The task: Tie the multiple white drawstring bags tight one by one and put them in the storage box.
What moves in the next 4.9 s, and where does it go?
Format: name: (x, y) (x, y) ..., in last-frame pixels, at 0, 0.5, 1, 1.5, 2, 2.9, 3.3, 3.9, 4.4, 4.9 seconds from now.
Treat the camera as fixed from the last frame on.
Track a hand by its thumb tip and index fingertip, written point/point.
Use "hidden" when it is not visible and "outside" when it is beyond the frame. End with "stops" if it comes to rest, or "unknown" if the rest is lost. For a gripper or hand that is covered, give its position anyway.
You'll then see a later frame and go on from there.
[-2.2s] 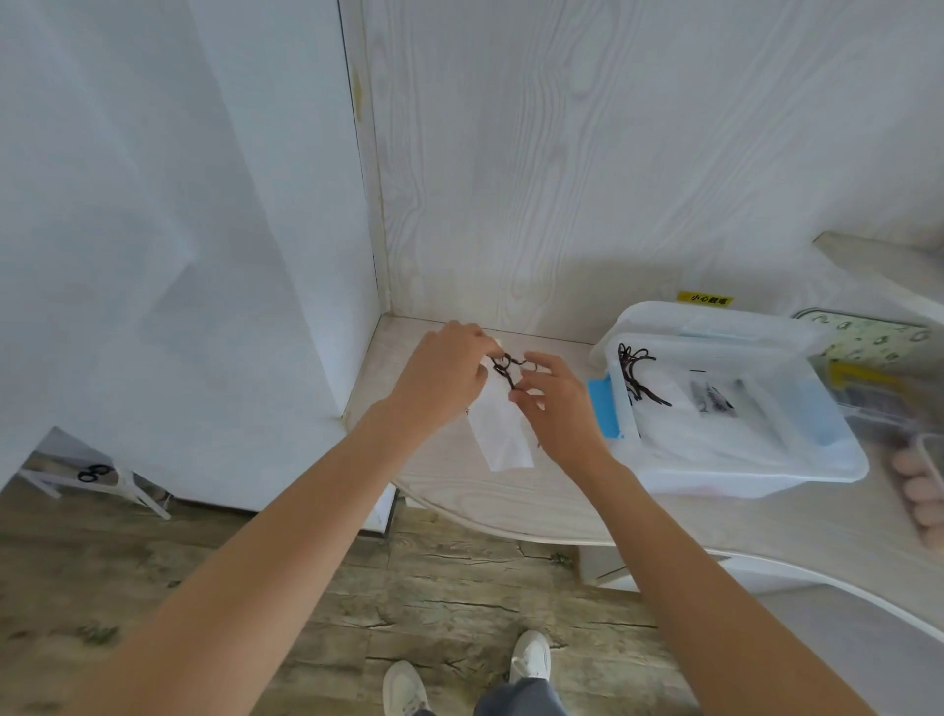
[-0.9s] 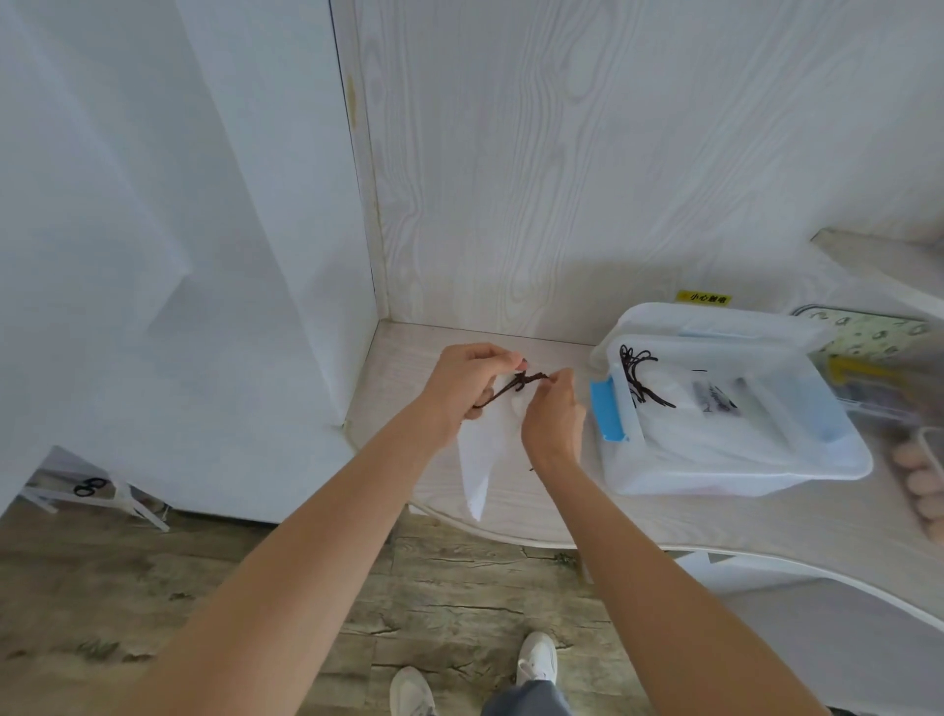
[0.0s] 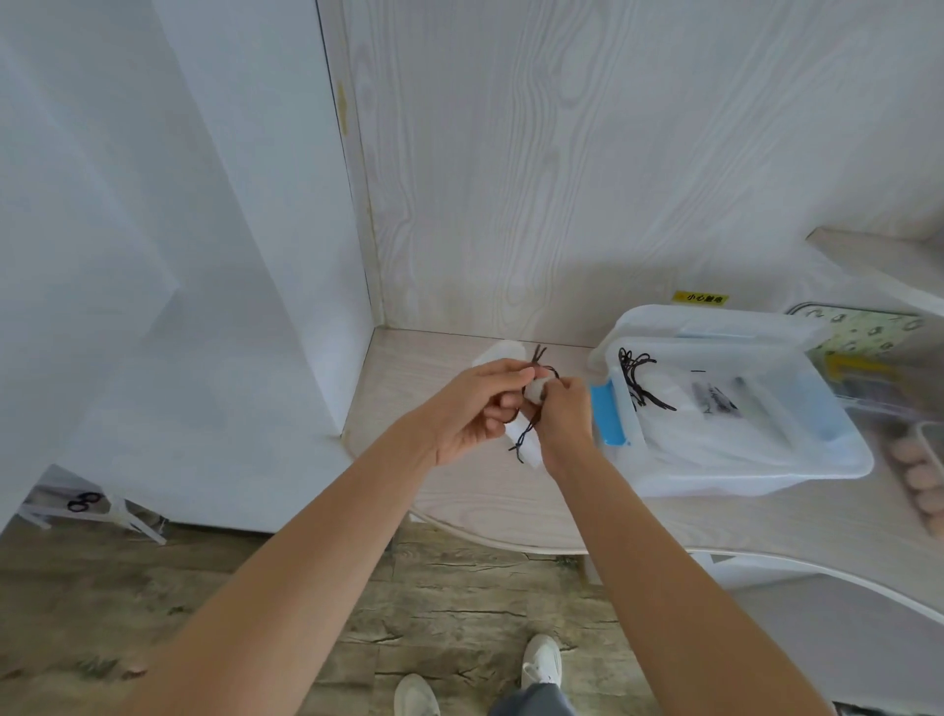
white drawstring bag with bear print: (519, 410) (511, 412) (502, 405) (498, 409) (501, 415) (535, 447) (537, 431) (534, 421) (532, 410) (547, 413)
left hand: (534, 378)/(546, 379) (511, 364)/(508, 365) (490, 327)/(490, 337) (482, 314)/(490, 332) (478, 342)/(485, 353) (555, 352)/(598, 328) (565, 352)/(548, 328) (558, 348)/(552, 340) (558, 322)/(561, 333) (550, 320)/(554, 329)
right hand: (551, 393)/(540, 388) (529, 360)/(518, 372) (529, 370)/(529, 380) (539, 376)/(540, 374) (564, 354)/(560, 358) (562, 347)/(555, 342) (569, 339)/(557, 352) (565, 344)/(563, 346) (582, 327)/(581, 325) (569, 327)/(570, 325)

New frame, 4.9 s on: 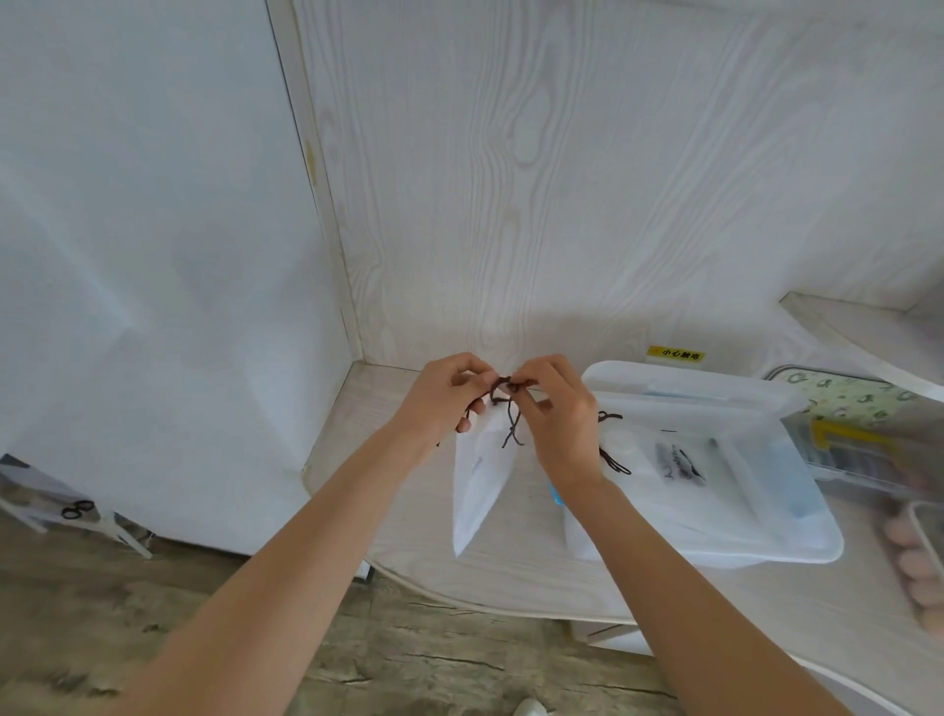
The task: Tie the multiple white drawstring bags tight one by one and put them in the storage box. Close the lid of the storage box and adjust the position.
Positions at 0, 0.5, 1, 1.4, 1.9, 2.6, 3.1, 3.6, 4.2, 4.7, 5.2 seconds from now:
white drawstring bag with bear print: (481, 471) (483, 429) (452, 440) (494, 385) (668, 433) (666, 470) (671, 469) (675, 473) (675, 473) hidden hidden
translucent storage box lid with blue handle: (693, 385) (693, 385) (693, 385) (693, 385) (693, 385) (693, 385) (693, 385) (637, 385) (673, 386) (656, 445) (653, 450)
left hand: (493, 375)/(497, 385) (435, 358)/(441, 367) (471, 374)/(453, 361) (439, 306)/(450, 320) (583, 354)/(599, 359) (618, 446)/(616, 435) (654, 436)/(632, 415) (644, 368)/(643, 353) (674, 428)/(685, 396) (645, 548)/(660, 514) (645, 559)/(662, 509)
right hand: (513, 384)/(512, 382) (537, 378)/(549, 387) (512, 353)/(474, 369) (515, 372)/(574, 348) (769, 424)/(736, 388) (687, 471)/(717, 442) (718, 447)/(728, 441) (754, 387)/(719, 362) (820, 448)/(781, 404) (760, 564)/(759, 493) (751, 575)/(757, 506)

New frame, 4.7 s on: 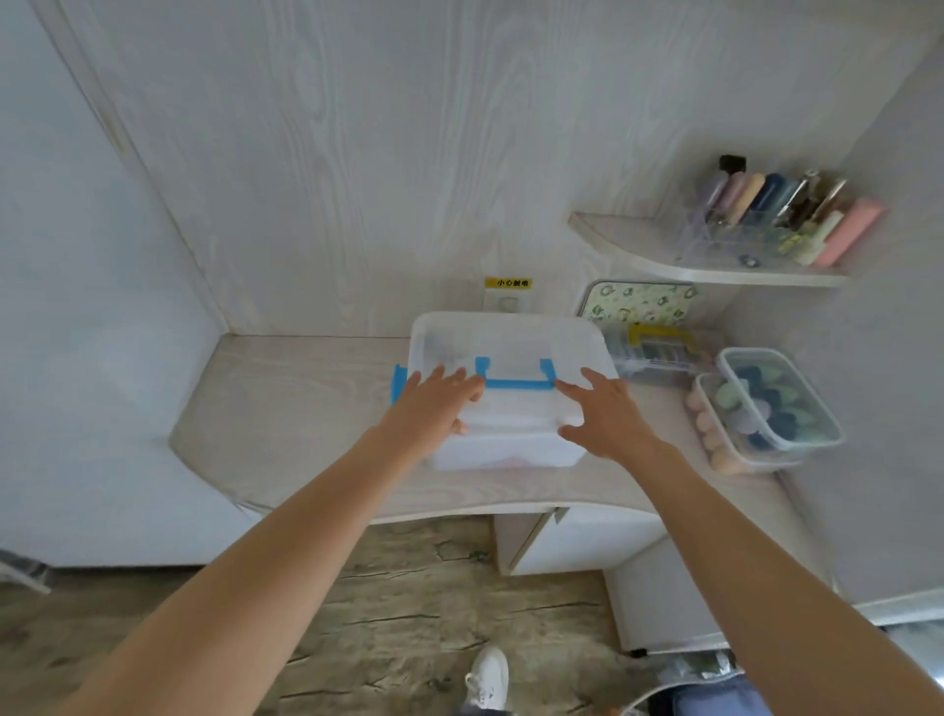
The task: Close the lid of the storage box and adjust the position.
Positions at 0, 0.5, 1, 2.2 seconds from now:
left hand: (462, 427)/(472, 398) (465, 438)/(480, 398) (487, 438)/(479, 406) (445, 383)/(405, 368)
right hand: (556, 426)/(557, 373) (551, 436)/(558, 384) (585, 393)/(611, 398) (483, 410)/(494, 351)

